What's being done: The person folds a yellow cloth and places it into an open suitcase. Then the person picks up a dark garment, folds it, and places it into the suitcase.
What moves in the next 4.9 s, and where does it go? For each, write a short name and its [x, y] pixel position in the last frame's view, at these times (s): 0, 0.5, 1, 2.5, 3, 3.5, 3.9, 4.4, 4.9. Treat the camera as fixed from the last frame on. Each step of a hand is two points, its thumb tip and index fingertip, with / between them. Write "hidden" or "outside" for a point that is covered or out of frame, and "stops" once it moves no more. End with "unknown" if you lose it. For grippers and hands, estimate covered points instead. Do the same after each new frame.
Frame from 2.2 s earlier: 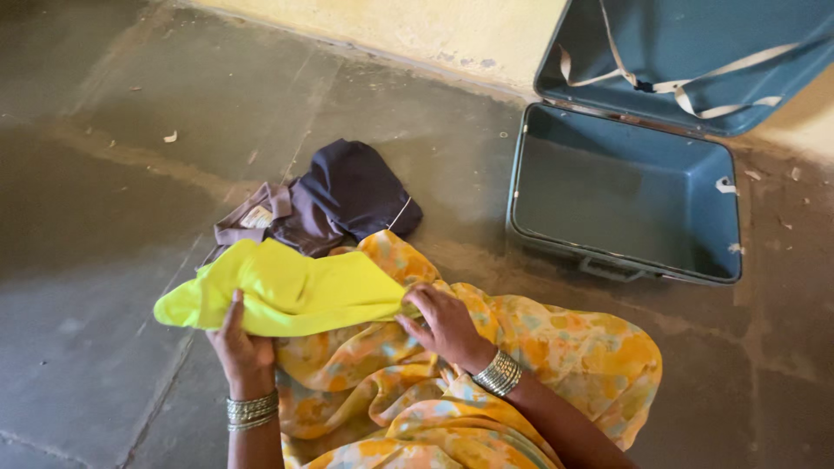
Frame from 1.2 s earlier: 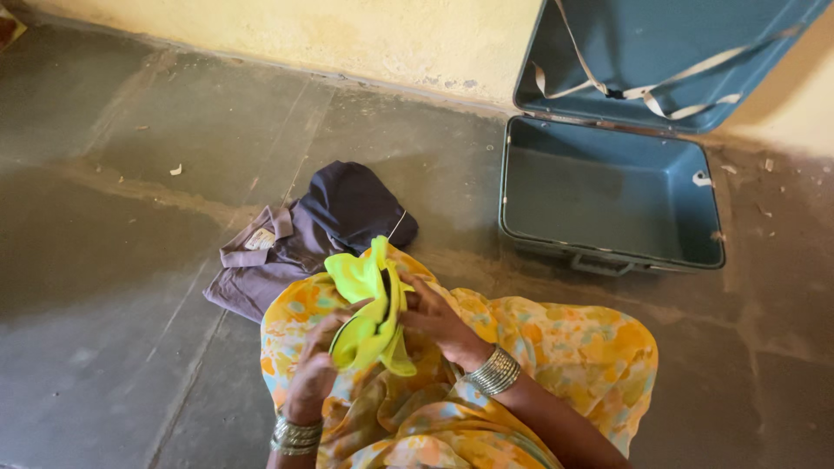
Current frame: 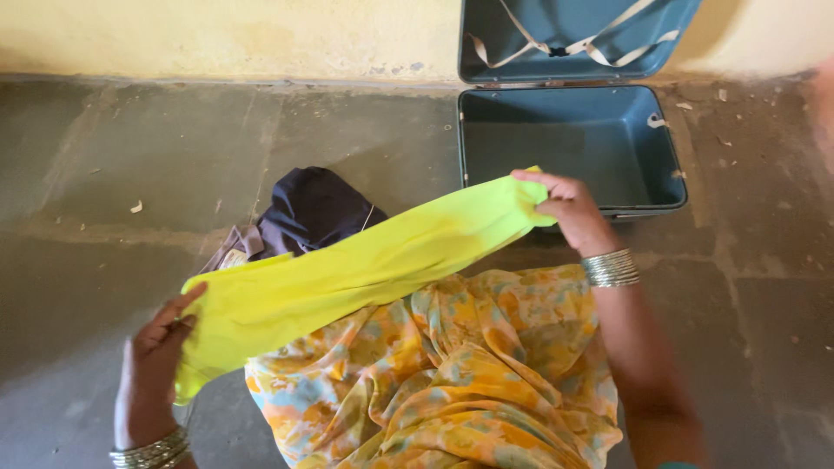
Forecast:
neon yellow shirt: [358, 274] [390, 281] [411, 339] [407, 284] [390, 307] [339, 316] [323, 315] [326, 321] [391, 338]
left hand: [196, 324]/[200, 289] [149, 321]/[160, 286] [240, 370]/[251, 342] [233, 341]/[233, 320] [408, 358]/[381, 305] [432, 378]/[416, 348] [431, 367]/[421, 346] [413, 380]/[400, 373] [411, 369]/[427, 339]
right hand: [533, 209]/[514, 177] [627, 216]/[608, 177] [622, 313]/[601, 279] [627, 233]/[618, 225] [564, 214]/[560, 203] [268, 428]/[220, 424] [376, 339]/[339, 327] [413, 312]/[394, 295] [439, 296]/[397, 278]

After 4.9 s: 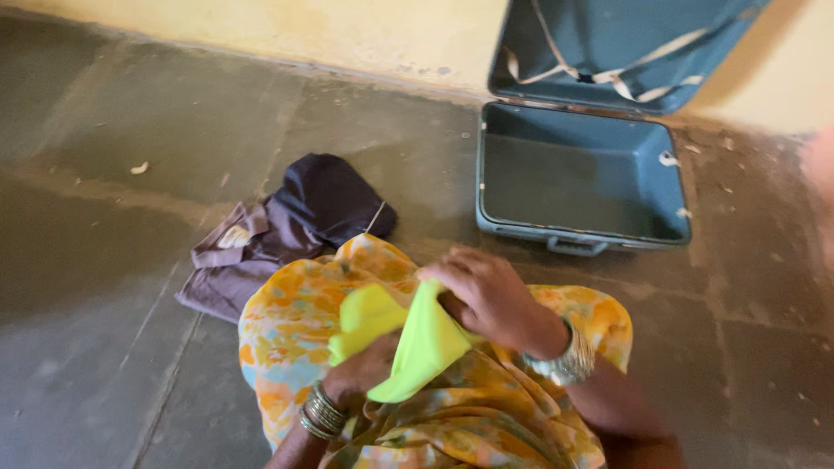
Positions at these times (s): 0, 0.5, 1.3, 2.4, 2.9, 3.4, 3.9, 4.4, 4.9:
neon yellow shirt: [404, 336] [430, 329] [429, 304] [367, 270] [378, 290] [391, 339] [430, 306] [529, 240] [549, 180]
left hand: [416, 371]/[435, 343] [445, 353]/[449, 307] [436, 347]/[435, 283] [389, 270]/[384, 238] [375, 292]/[382, 263] [392, 335]/[405, 310] [367, 274]/[376, 276] [333, 228]/[343, 228] [346, 244]/[346, 243]
right hand: [462, 298]/[425, 275] [479, 252]/[481, 235] [489, 249]/[495, 237] [424, 320]/[434, 312] [463, 296]/[469, 286] [426, 361]/[427, 300] [449, 289]/[464, 280] [543, 209]/[531, 202] [566, 173]/[576, 150]

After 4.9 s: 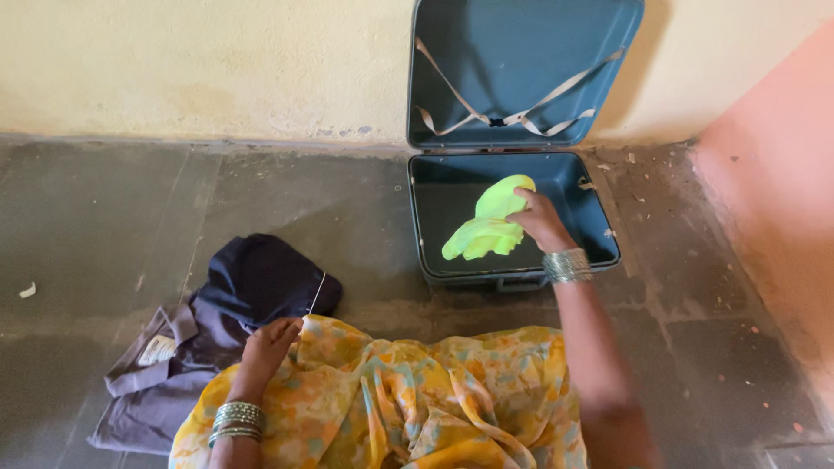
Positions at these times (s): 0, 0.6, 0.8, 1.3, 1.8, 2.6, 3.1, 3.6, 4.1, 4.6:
neon yellow shirt: [491, 221] [484, 175] [461, 213] [461, 213] [461, 212] [451, 212] [455, 213] [462, 217] [382, 298] [352, 347]
left hand: [297, 326]/[297, 323] [298, 325]/[296, 325] [298, 328]/[297, 325] [296, 331]/[294, 329] [291, 337]/[288, 333] [291, 333]/[291, 331] [297, 331]/[296, 329] [297, 321]/[293, 313] [339, 336]/[337, 325] [360, 335]/[372, 327]
right hand: [505, 216]/[510, 192] [485, 230]/[471, 204] [477, 256]/[463, 243] [495, 249]/[489, 235] [453, 247]/[440, 234] [445, 246]/[437, 243] [469, 242]/[466, 234] [459, 194]/[459, 186] [387, 285]/[377, 275] [381, 354]/[351, 327]

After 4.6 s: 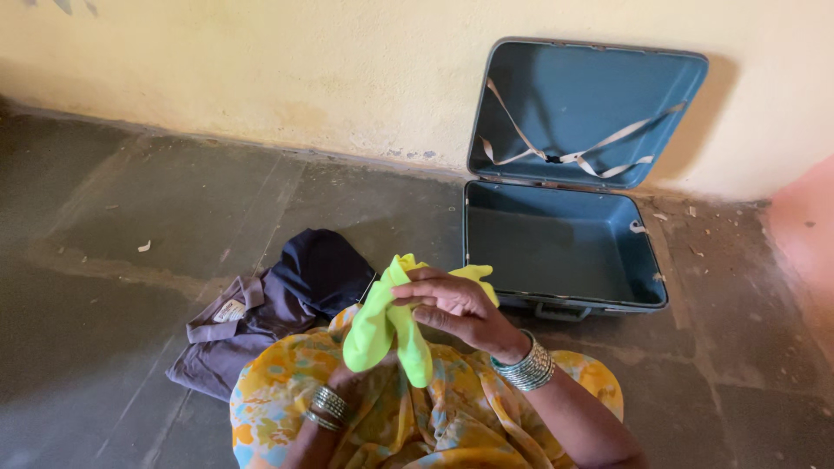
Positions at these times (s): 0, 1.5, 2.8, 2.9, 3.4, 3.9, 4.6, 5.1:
neon yellow shirt: [394, 319] [419, 346] [410, 195] [414, 173] [401, 161] [392, 309] [394, 308] [381, 328]
left hand: [399, 320]/[411, 317] [404, 316]/[405, 291] [321, 112]/[316, 101] [326, 80]/[320, 66] [292, 167]/[282, 138] [286, 379]/[289, 353] [309, 383]/[311, 364] [280, 427]/[289, 407]
right hand: [419, 315]/[399, 290] [430, 311]/[419, 294] [530, 136]/[529, 136] [540, 102]/[539, 105] [540, 166]/[540, 157] [475, 364]/[473, 354] [480, 368]/[471, 353] [490, 357]/[480, 343]

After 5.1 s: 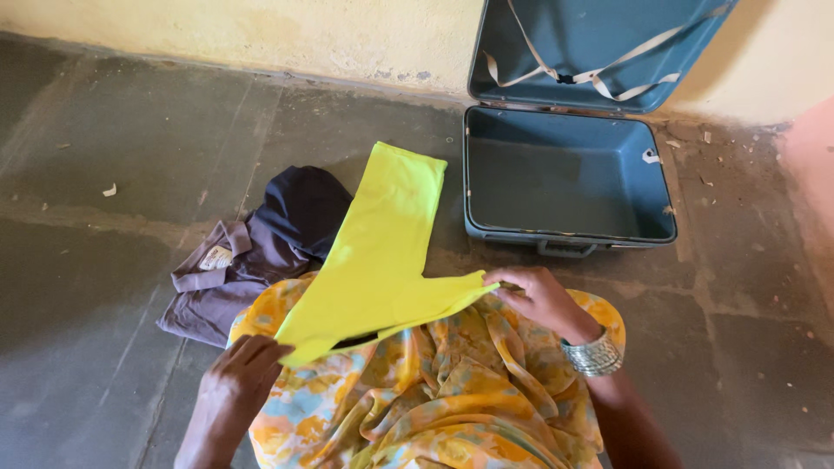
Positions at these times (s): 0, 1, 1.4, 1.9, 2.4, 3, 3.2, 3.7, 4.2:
neon yellow shirt: [378, 267] [368, 273] [384, 250] [390, 232] [393, 218] [396, 215] [395, 216] [418, 212] [408, 221]
left hand: [278, 368]/[285, 350] [290, 403]/[297, 387] [292, 340]/[295, 324] [321, 230]/[322, 219] [355, 218]/[336, 191] [348, 239]/[340, 229] [347, 241]/[344, 233] [363, 201]/[353, 178] [374, 230]/[361, 205]
right hand: [493, 293]/[483, 279] [415, 297]/[387, 283] [391, 309]/[374, 291] [398, 286]/[400, 287] [424, 235]/[429, 226] [396, 289]/[396, 255] [405, 273]/[403, 268] [452, 222]/[457, 201] [425, 268]/[423, 259]

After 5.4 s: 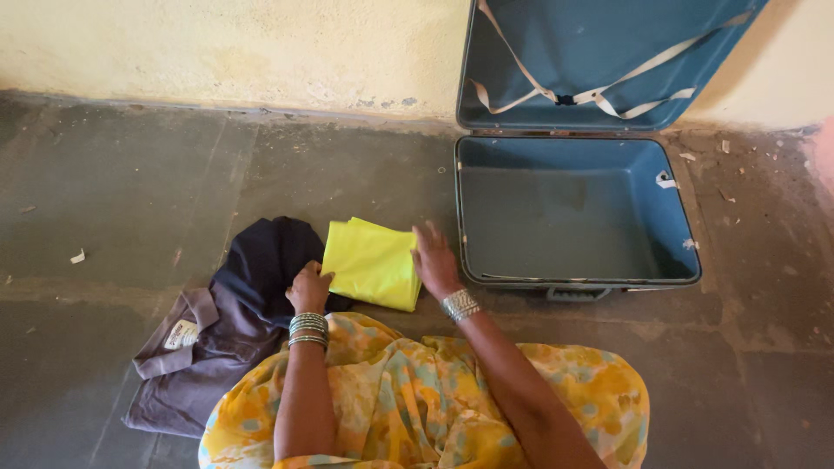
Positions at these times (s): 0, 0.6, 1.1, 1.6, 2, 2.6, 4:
neon yellow shirt: [371, 263] [383, 270] [383, 273] [391, 274] [385, 265] [385, 264] [374, 263]
left hand: [333, 274]/[321, 270] [338, 260]/[326, 251] [364, 287]/[354, 265] [385, 313]/[377, 270] [415, 314]/[401, 269] [343, 261]/[349, 255] [328, 276]/[326, 262]
right hand: [412, 251]/[415, 226] [397, 295]/[406, 287] [431, 278]/[433, 270] [433, 292]/[434, 286] [409, 286]/[413, 278] [398, 306]/[393, 280] [415, 297]/[412, 275]

